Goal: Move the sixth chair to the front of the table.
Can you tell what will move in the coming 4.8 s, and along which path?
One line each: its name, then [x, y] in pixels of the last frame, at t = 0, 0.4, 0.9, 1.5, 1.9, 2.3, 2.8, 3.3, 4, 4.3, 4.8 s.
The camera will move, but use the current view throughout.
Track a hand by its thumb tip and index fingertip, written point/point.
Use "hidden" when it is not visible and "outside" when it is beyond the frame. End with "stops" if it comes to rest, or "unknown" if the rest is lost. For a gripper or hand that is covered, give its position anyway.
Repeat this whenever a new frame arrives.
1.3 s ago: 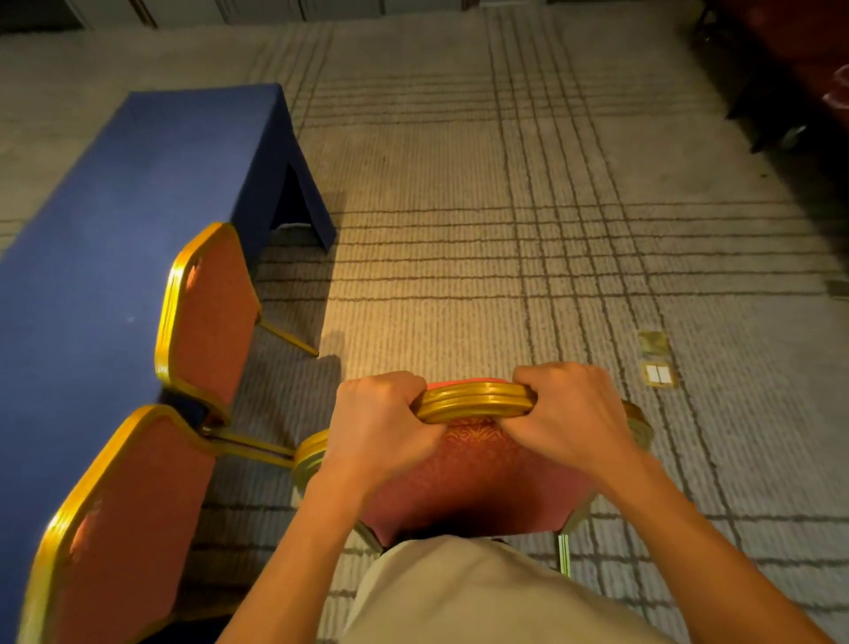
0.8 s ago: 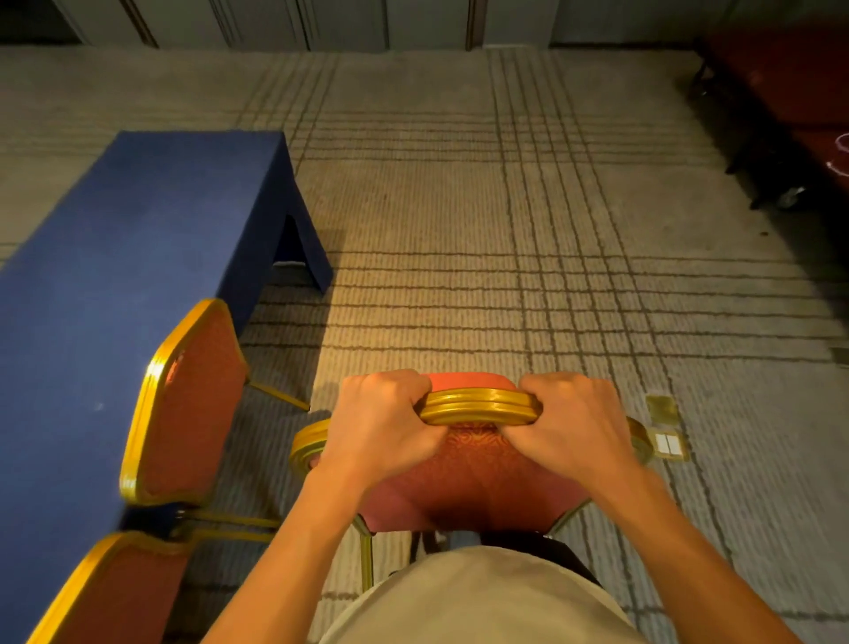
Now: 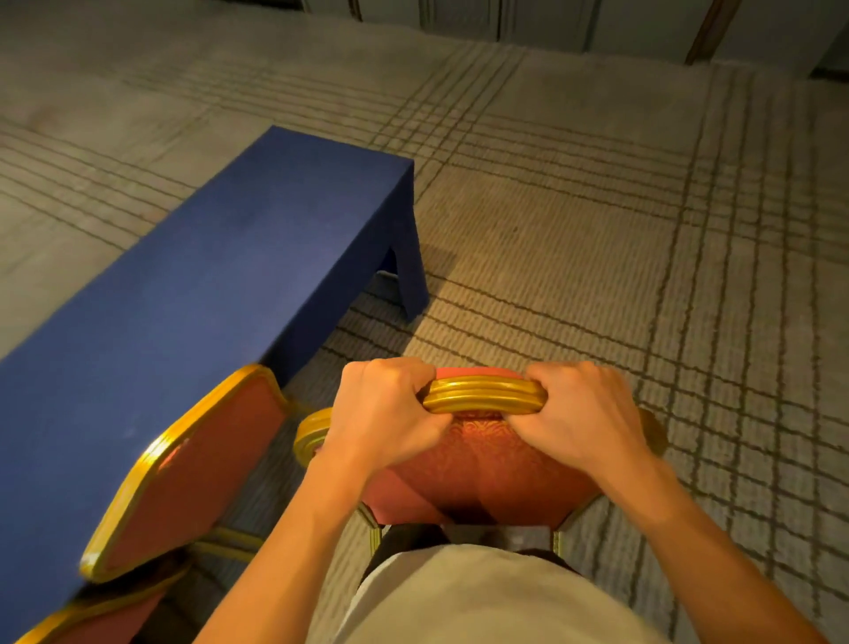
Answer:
red banquet chair with gold frame: [478, 458] [426, 313] [376, 221] [353, 176] [345, 167] [335, 157] [308, 180] [305, 182] [311, 189] [317, 191] [340, 212]
left hand: [442, 400]/[412, 406] [391, 292]/[369, 297] [351, 220]/[328, 209] [318, 186]/[305, 186] [310, 190]/[298, 185] [300, 178]/[292, 177] [287, 205]/[276, 200] [279, 196]/[274, 200] [285, 205]/[279, 207] [289, 207]/[284, 210] [327, 225]/[319, 230]
right hand: [508, 406]/[534, 404] [449, 290]/[466, 285] [394, 209]/[414, 206] [352, 168]/[367, 162] [333, 159]/[346, 154] [327, 162]/[338, 147] [309, 182]/[317, 170] [308, 188]/[315, 171] [308, 191]/[318, 180] [308, 188]/[321, 182] [333, 208]/[334, 213]

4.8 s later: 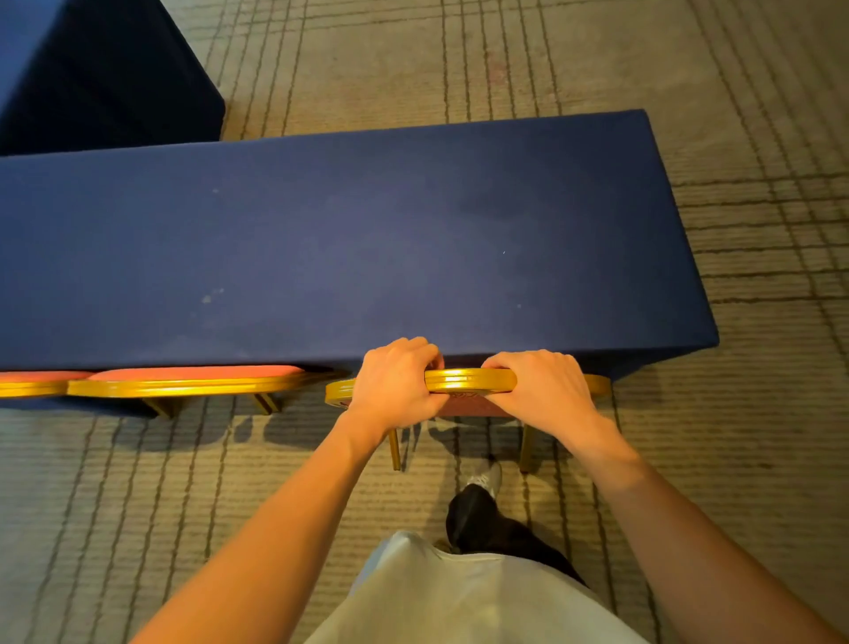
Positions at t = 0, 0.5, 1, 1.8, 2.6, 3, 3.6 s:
red banquet chair with gold frame: [468, 397] [461, 466] [462, 497] [460, 509] [458, 461] [462, 413] [467, 368]
left hand: [446, 384]/[440, 372] [458, 487]/[459, 462] [451, 539]/[457, 491] [409, 555]/[417, 560] [428, 477]/[437, 468] [433, 411]/[441, 404] [439, 362]/[445, 354]
right hand: [476, 376]/[483, 369] [469, 486]/[471, 458] [467, 542]/[475, 499] [507, 558]/[497, 556] [490, 469]/[493, 453] [490, 406]/[488, 399] [490, 350]/[496, 347]

